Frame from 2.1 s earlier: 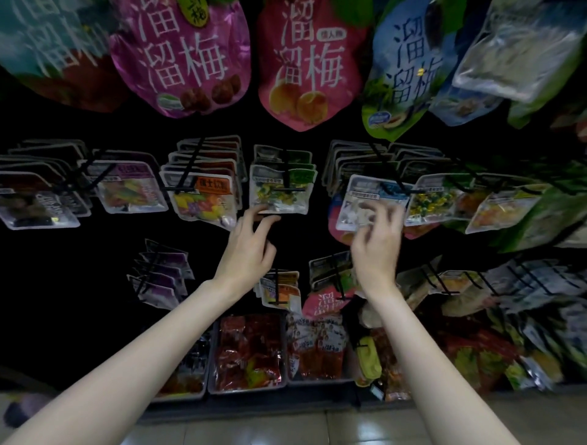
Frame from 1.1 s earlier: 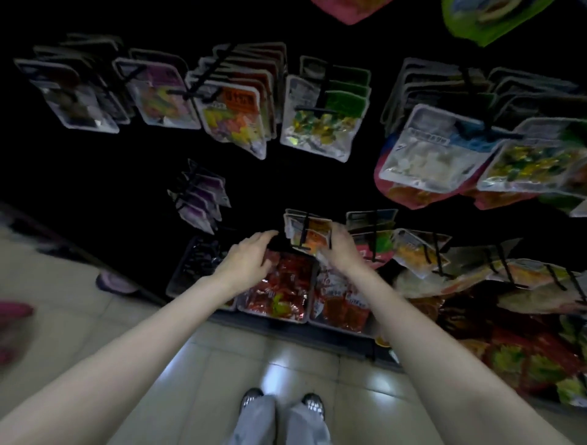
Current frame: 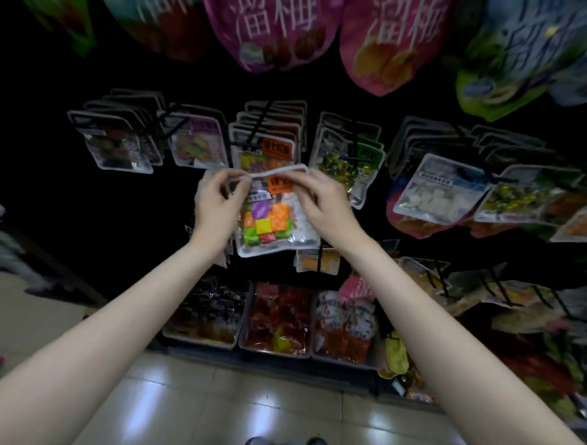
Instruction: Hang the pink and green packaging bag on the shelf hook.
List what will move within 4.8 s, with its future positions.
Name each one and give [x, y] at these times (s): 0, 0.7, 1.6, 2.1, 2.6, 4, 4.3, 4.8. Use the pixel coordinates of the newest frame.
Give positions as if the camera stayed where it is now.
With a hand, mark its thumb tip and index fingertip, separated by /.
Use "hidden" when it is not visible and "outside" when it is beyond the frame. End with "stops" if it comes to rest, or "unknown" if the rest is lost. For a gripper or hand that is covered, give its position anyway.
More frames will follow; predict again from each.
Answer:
orange-label colorful candy bag: [273, 212] [261, 178] [267, 175] stops
yellow mango candy bag: [419, 275] [419, 275] [419, 275] [419, 275] [421, 279] [323, 292] [319, 284] [322, 286]
left hand: [248, 174]/[249, 175] [231, 146]/[232, 142] [281, 259]/[290, 237] [314, 280]/[322, 262] [372, 296]/[377, 276] [295, 263]/[293, 245] [301, 258]/[298, 244] [305, 274]/[308, 260]
right hand: [297, 187]/[281, 171] [282, 163]/[264, 136] [352, 272]/[342, 255] [418, 275]/[422, 254] [448, 284]/[441, 273] [348, 288]/[331, 271] [343, 276]/[330, 263] [343, 279]/[328, 266]

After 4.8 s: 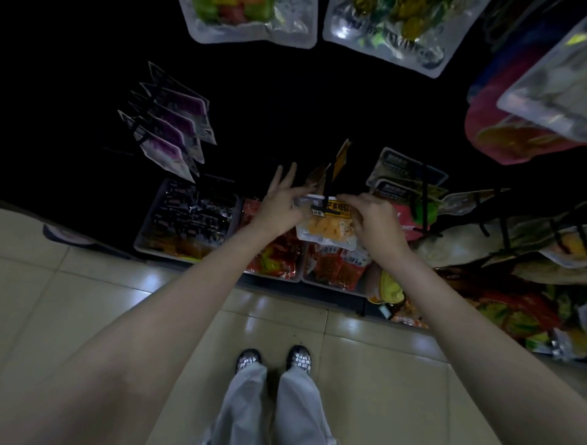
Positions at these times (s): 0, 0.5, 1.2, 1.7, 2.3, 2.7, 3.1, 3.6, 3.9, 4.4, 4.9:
yellow mango candy bag: [327, 221] [322, 195] [320, 190] stops
pink and green plum bag: [411, 218] [411, 218] [387, 219] [448, 314] hidden hidden hidden hidden hidden hidden hidden
blue-label white candy bag: [555, 87] [555, 87] [555, 87] [555, 87] [555, 87] [555, 87] [555, 87] [555, 87] [555, 87] [547, 77] [579, 109]
left hand: [305, 201]/[311, 180] [282, 193]/[290, 170] [346, 230]/[358, 205] [428, 273]/[428, 218] unknown
right hand: [360, 213]/[339, 192] [361, 202]/[346, 175] [418, 229]/[429, 217] [474, 271]/[474, 269] unknown

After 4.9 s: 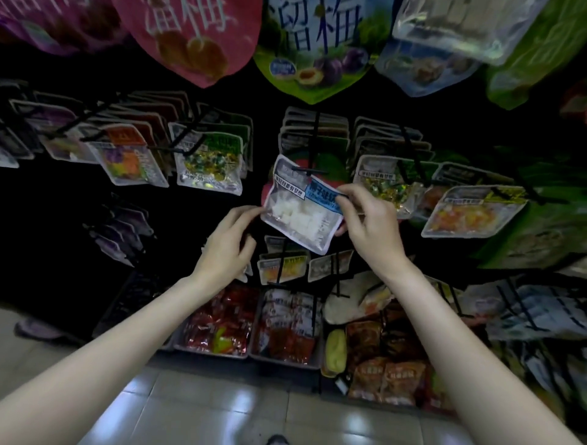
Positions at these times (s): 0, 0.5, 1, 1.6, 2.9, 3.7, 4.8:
blue-label white candy bag: [303, 205] [315, 310] [304, 314] [288, 317] [283, 316] [273, 303] hidden
yellow-label jelly bean bags: [282, 269] [283, 268] [281, 268] [247, 295] [229, 307] [223, 311] [244, 272]
left hand: [251, 230]/[264, 203] [257, 271]/[264, 250] [256, 276]/[263, 276] [240, 276]/[244, 272] [221, 292]/[236, 278] [218, 291]/[235, 280] [231, 247]/[241, 238]
right hand: [337, 194]/[332, 192] [330, 288]/[323, 279] [317, 294]/[307, 281] [302, 297]/[288, 290] [304, 298]/[296, 291] [298, 285]/[291, 280] [261, 264]/[268, 253]

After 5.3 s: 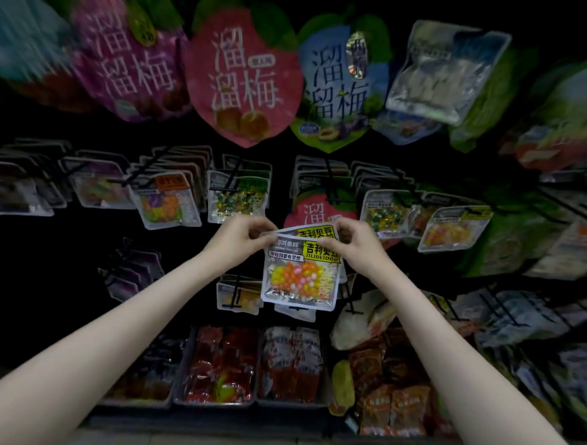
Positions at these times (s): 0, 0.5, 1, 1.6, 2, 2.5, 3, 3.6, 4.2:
yellow-label jelly bean bags: [303, 268] [284, 264] [305, 257] [360, 252] [360, 251] [345, 255] [291, 255] [279, 245] [285, 252]
pink and green plum bag: [319, 211] [319, 211] [319, 211] [321, 221] [329, 220] [324, 212] stops
green-label wrapped candy bag: [238, 197] [238, 197] [238, 197] [238, 197] [238, 197] [238, 197] [238, 201] [256, 193] [237, 187]
left hand: [277, 236]/[279, 235] [264, 236]/[262, 238] [274, 231]/[278, 232] [318, 196]/[309, 175] [315, 226]/[320, 201] [309, 223]/[313, 204] [215, 198]/[207, 187] [231, 203]/[223, 178] [202, 175]/[213, 162]
right hand: [314, 237]/[328, 242] [303, 239]/[307, 234] [315, 231]/[327, 231] [365, 228]/[384, 232] [365, 229]/[381, 234] [349, 231]/[358, 235] [298, 226]/[295, 221] [282, 222]/[279, 224] [287, 225]/[283, 227]

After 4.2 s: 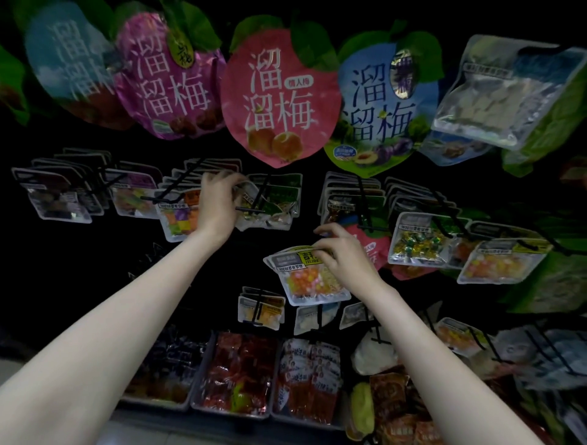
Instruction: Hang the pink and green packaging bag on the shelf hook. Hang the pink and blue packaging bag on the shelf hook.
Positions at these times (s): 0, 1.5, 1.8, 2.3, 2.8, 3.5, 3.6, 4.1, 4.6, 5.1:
yellow-label jelly bean bags: [310, 276] [262, 289] [257, 260] [256, 242] [256, 243] [269, 247] [272, 244] [275, 244] [258, 247] [255, 244]
left hand: [230, 192]/[242, 178] [245, 258]/[248, 258] [251, 227]/[251, 224] [249, 216]/[246, 209] [259, 214]/[254, 209] [249, 216]/[251, 211] [251, 214]/[253, 209] [249, 219]/[256, 208] [251, 218]/[246, 212] [236, 217]/[244, 200]
right hand: [313, 249]/[309, 249] [262, 251]/[282, 257] [267, 219]/[274, 224] [270, 205]/[271, 207] [277, 210]/[272, 208] [287, 216]/[279, 206] [291, 213]/[282, 205] [303, 221]/[292, 205] [276, 211]/[268, 208] [280, 205]/[271, 205]

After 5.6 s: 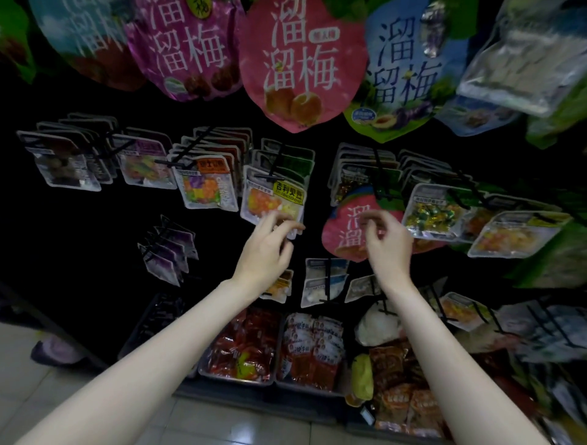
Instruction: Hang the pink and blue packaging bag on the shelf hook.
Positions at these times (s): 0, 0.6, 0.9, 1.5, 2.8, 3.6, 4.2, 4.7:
pink and green plum bag: [356, 228] [371, 258] [392, 198] [319, 85] [305, 59] [307, 51] stops
blue and green plum bag: [362, 195] [362, 195] [362, 195] [362, 195] [362, 195] [376, 208] [360, 257] [410, 214]
left hand: [286, 236]/[299, 227] [341, 233]/[343, 202] [369, 201]/[354, 151] [286, 77]/outside [302, 5]/outside [357, 198]/[366, 167] [344, 201]/[343, 206] [374, 145]/[371, 146]
right hand: [371, 219]/[360, 213] [396, 233]/[390, 229] [436, 153]/[439, 151] [377, 38]/outside [345, 5]/outside [439, 176]/[427, 154] [403, 217]/[403, 189] [427, 185]/[430, 150]

